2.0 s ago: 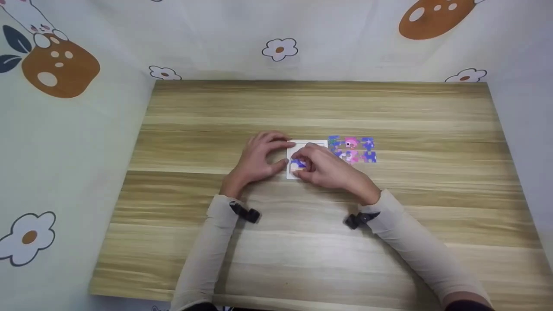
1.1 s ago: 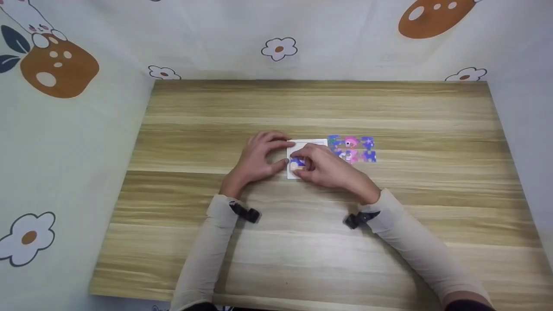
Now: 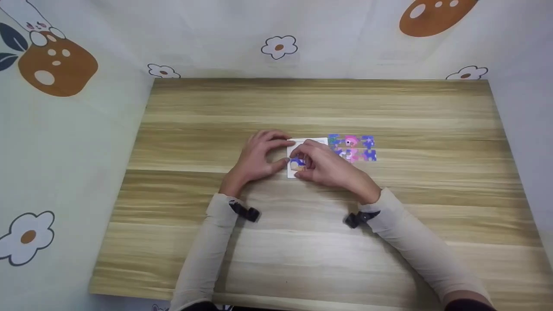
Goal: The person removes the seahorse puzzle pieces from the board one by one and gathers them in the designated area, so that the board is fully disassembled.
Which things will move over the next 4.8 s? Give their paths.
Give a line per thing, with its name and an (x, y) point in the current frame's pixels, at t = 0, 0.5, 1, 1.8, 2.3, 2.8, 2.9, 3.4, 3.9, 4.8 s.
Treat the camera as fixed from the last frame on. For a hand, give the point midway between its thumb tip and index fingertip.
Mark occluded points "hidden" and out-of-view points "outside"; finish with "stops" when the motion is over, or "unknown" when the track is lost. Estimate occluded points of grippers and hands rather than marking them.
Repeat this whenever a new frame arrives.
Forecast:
blue and cream puzzle piece: (297, 164) (296, 167) (297, 161) (321, 158) (334, 162) (338, 166) stops
right hand: (290, 169) (290, 164) (294, 159) (320, 154) (332, 159) (335, 162) (335, 163) (333, 170) stops

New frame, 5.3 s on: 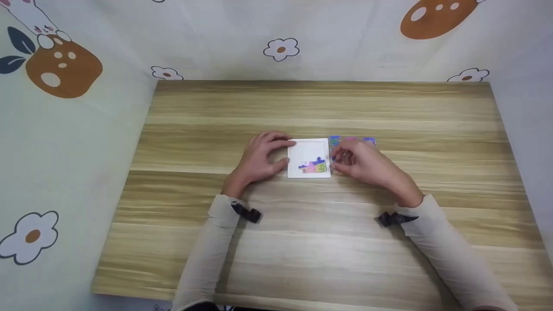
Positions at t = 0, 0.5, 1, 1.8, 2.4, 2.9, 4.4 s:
right hand: (329, 166) (316, 164) (308, 169) stops

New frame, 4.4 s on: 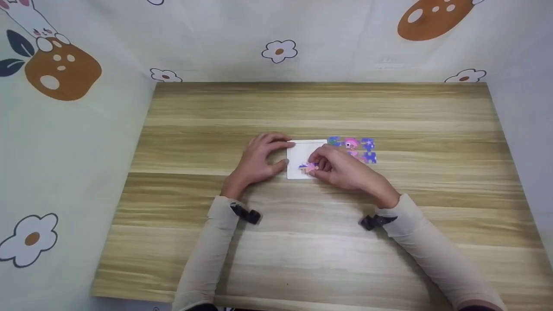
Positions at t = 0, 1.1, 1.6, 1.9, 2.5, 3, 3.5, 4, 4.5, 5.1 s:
pink seahorse tail puzzle piece: (309, 168) (328, 160) (343, 165) (349, 165) (354, 171) (354, 171) (352, 170) hidden hidden hidden
right hand: (307, 171) (326, 165) (339, 170) (347, 170) (352, 177) (352, 174) (350, 174) (337, 172) (325, 171) (312, 171)

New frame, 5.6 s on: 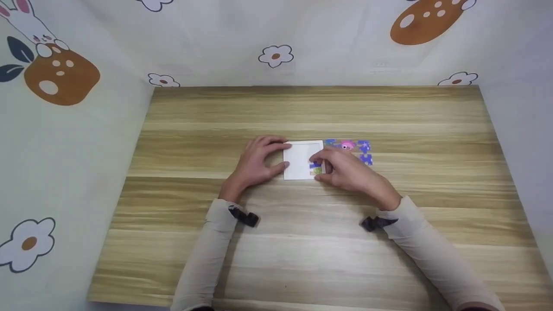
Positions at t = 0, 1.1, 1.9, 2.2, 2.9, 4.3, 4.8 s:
blue and yellow-green puzzle piece: (315, 168) (315, 170) (316, 170) (318, 169) (332, 169) (360, 170) (366, 169)
right hand: (310, 173) (307, 177) (307, 176) (309, 175) (323, 175) (352, 173) (358, 175)

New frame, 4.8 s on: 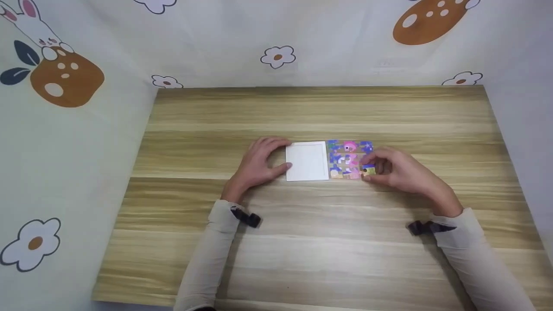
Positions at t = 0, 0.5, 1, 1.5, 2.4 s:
right hand: (360, 176) (362, 178) (364, 179) (363, 179) (371, 161)

